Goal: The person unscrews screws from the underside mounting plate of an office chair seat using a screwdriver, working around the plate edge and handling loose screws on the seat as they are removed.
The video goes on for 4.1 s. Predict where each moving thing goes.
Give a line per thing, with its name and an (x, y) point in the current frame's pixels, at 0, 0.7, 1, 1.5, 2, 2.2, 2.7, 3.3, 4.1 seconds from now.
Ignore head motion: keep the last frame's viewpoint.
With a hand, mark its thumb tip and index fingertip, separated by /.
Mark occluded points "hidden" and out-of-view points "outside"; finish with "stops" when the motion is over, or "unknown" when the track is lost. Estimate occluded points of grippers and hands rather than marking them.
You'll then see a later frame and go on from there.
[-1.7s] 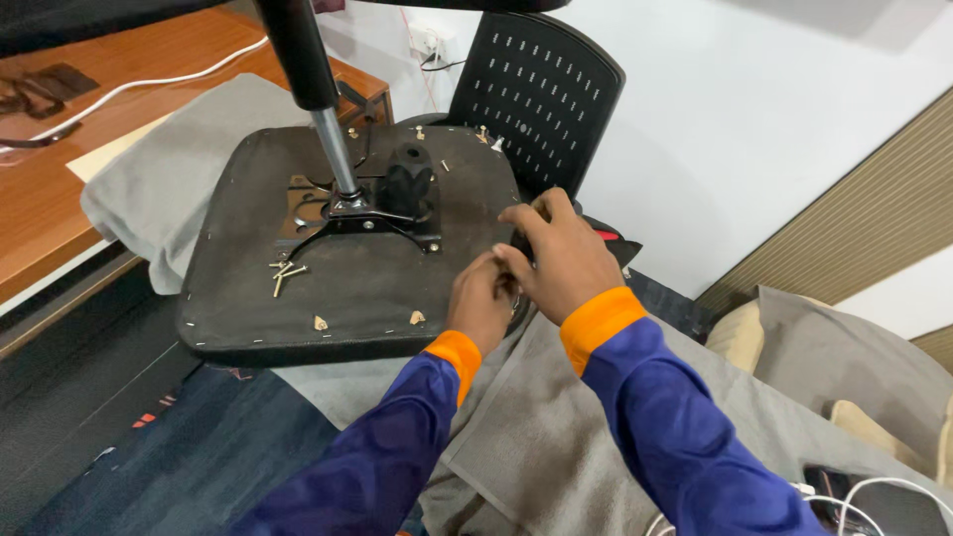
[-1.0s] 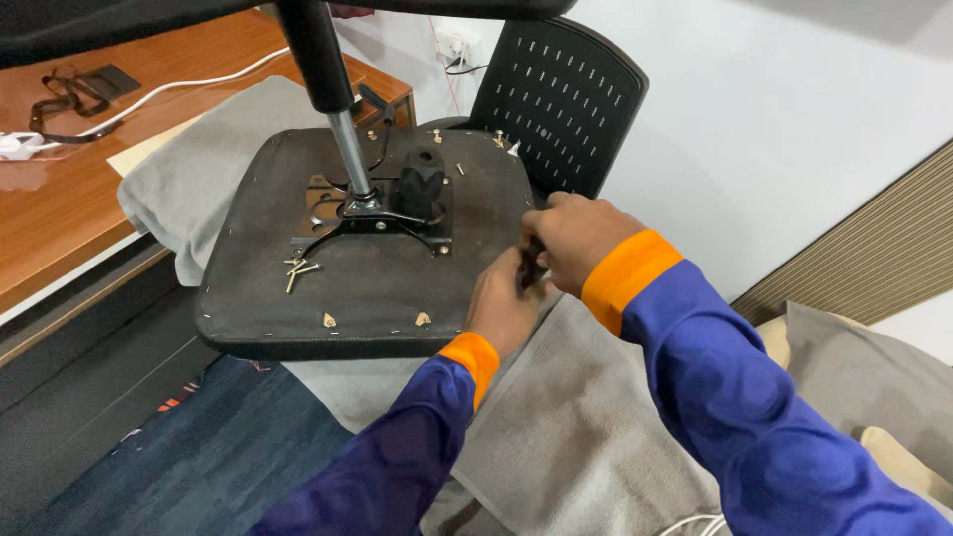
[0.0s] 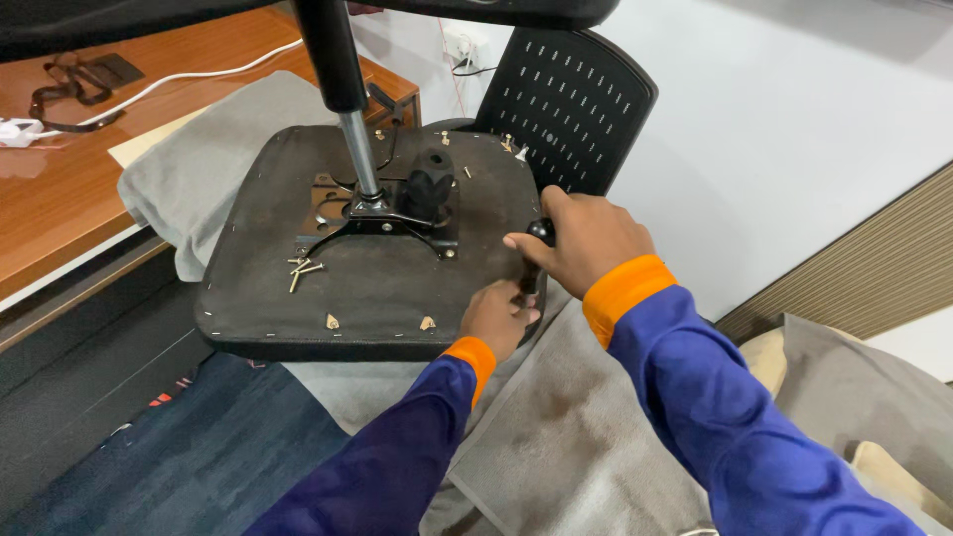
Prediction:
black-handled screwdriver: (532, 265) (553, 261) (504, 243) (431, 276) (488, 265) (450, 282) (416, 282) (431, 300) (519, 306)
left hand: (536, 314)/(531, 295) (530, 369)/(516, 308) (530, 354)/(512, 303) (503, 322)/(507, 309) (507, 301)/(508, 299) (459, 267)/(467, 279) (438, 288)/(433, 312) (447, 314)/(433, 331) (523, 335)/(525, 328)
right hand: (518, 244)/(557, 222) (534, 254)/(577, 206) (539, 301)/(554, 257) (490, 300)/(492, 301) (536, 309)/(536, 312) (493, 338)/(489, 337) (522, 326)/(515, 318) (518, 318)/(531, 319) (505, 284)/(535, 234)

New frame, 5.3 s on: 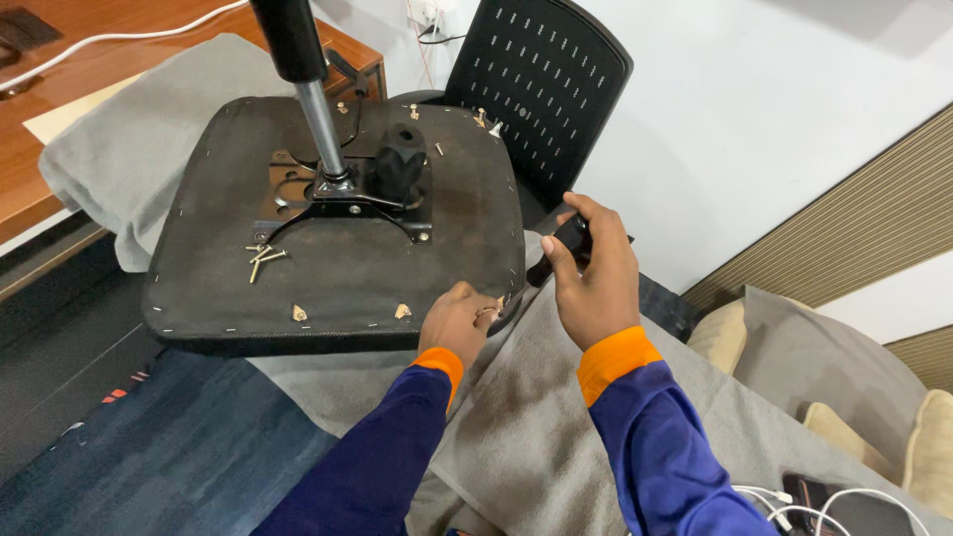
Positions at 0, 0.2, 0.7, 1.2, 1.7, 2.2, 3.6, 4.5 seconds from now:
black-handled screwdriver: (548, 261) (548, 264) (530, 256) (519, 247) (522, 244) (519, 242) (526, 245) (531, 257)
left hand: (495, 311)/(498, 304) (501, 315)/(498, 309) (500, 314)/(496, 312) (503, 333)/(498, 306) (498, 339)/(499, 305) (466, 370)/(470, 309) (459, 379)/(466, 315) (450, 365)/(455, 320)
right hand: (546, 244)/(569, 199) (549, 244)/(570, 200) (529, 225)/(555, 187) (523, 210)/(534, 180) (515, 232)/(537, 177) (521, 220)/(525, 171) (523, 226)/(544, 188) (535, 218)/(537, 210)

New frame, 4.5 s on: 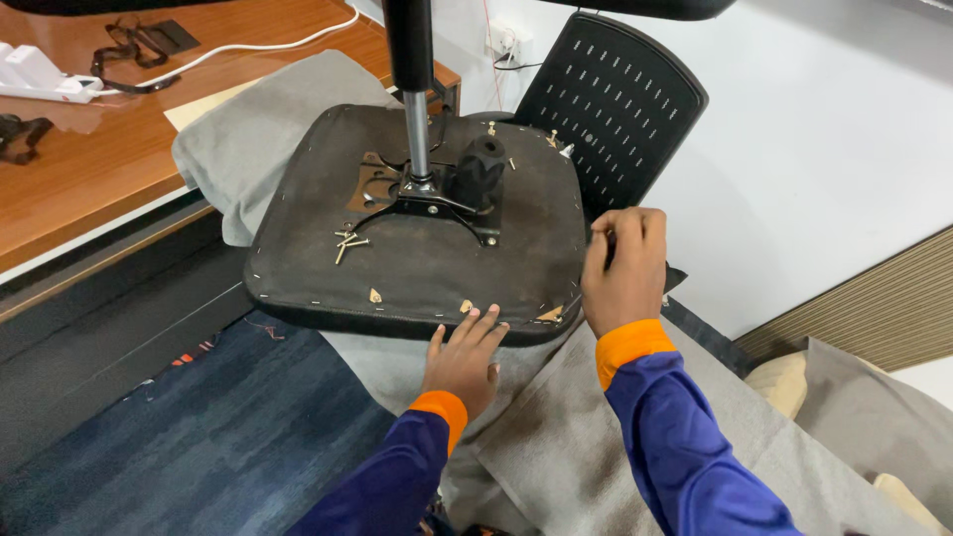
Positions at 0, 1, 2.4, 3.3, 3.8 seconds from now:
black-handled screwdriver: (590, 268) (583, 273) (579, 251) (581, 277) (576, 272)
left hand: (494, 369)/(504, 326) (488, 369)/(500, 325) (521, 338)/(520, 313) (537, 338)/(542, 305) (536, 341)/(541, 306)
right hand: (598, 231)/(601, 223) (570, 256)/(599, 255) (573, 230)/(579, 210) (568, 250)/(610, 250) (555, 243)/(582, 222)

